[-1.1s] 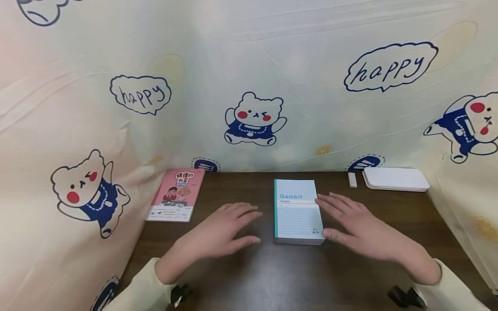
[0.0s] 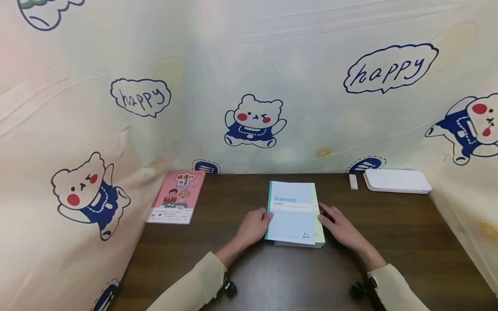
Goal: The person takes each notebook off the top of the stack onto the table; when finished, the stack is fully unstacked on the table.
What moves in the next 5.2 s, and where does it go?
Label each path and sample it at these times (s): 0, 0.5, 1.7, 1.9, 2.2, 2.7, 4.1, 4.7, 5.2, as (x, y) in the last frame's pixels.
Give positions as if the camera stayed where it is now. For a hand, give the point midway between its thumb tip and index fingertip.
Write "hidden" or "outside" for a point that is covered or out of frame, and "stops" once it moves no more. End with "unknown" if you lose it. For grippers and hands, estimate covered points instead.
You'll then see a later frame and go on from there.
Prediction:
blue Gambit notebook: (291, 212) (252, 215) (214, 214) stops
green Gambit notebook: hidden (298, 211) (298, 211) (298, 211) (298, 211) (297, 212) (253, 218) stops
left hand: (263, 219) (224, 216) (189, 215) (215, 207) (269, 226) (275, 234) (232, 240) unknown
right hand: (313, 209) (312, 210) (311, 210) (311, 209) (312, 209) (312, 210) (313, 211) (288, 234) (289, 232)

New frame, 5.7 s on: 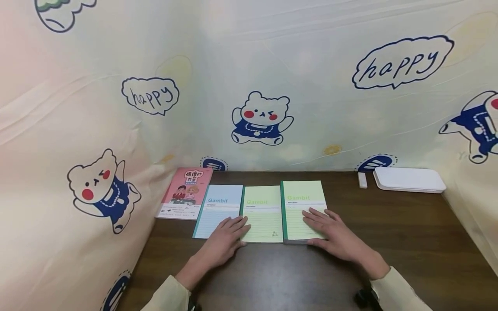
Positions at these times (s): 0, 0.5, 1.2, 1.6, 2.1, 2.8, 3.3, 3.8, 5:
green Gambit notebook: (305, 210) (305, 209) (314, 213) (323, 212) (358, 212) (349, 215) stops
blue Gambit notebook: hidden hidden hidden (310, 208) (310, 208) (310, 208) (317, 210) (323, 212) (400, 219)
left hand: (242, 236) (267, 237) (286, 235) (288, 235) (286, 235) (286, 234) (284, 232) stops
right hand: (299, 230) (298, 230) (307, 237) (314, 234) (350, 231) (338, 233) (307, 237) (319, 238) (399, 245)

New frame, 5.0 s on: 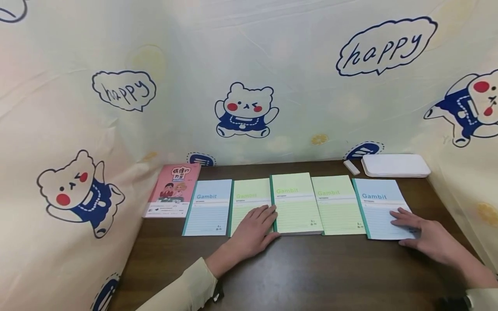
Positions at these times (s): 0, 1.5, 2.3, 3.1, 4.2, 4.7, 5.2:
green Gambit notebook: (296, 202) (296, 202) (296, 202) (270, 221) hidden hidden (189, 262)
left hand: (272, 225) (271, 226) (273, 229) (260, 244) unknown
right hand: (386, 233) (391, 226) (313, 211) (302, 224) (302, 223) unknown

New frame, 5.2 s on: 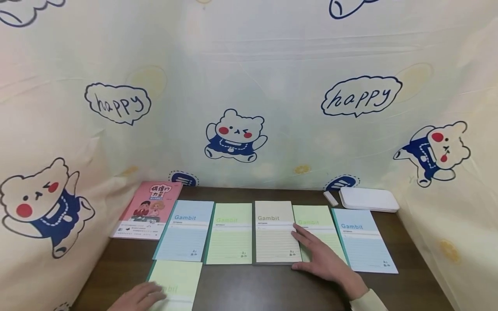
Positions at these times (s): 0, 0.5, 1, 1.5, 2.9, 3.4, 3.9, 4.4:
beige Gambit notebook: (276, 231) (276, 231) (275, 231) (275, 234) hidden hidden (223, 290) (223, 290)

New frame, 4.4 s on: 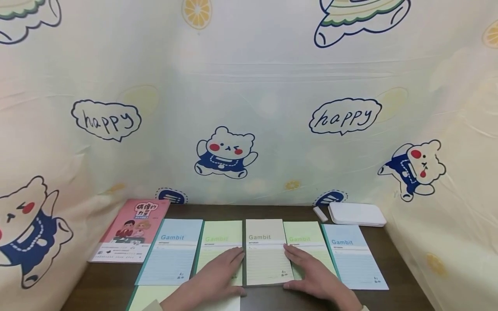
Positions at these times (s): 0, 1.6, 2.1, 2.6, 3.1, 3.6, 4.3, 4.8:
beige Gambit notebook: (267, 251) hidden outside stops
beige Gambit notebook: hidden (267, 249) (267, 249) (267, 249) (266, 248) (268, 252) (299, 294) outside

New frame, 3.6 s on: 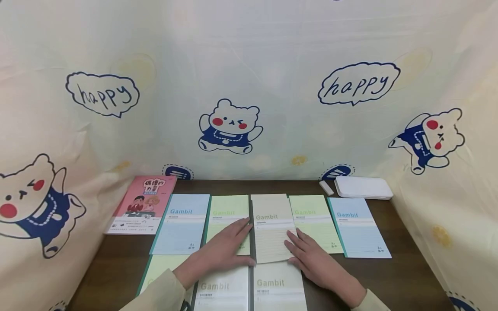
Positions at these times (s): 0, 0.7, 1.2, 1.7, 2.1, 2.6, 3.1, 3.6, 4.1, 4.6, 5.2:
beige Gambit notebook: (274, 227) (304, 265) (334, 286) (333, 289) stops
right hand: (280, 253) (313, 291) outside unknown

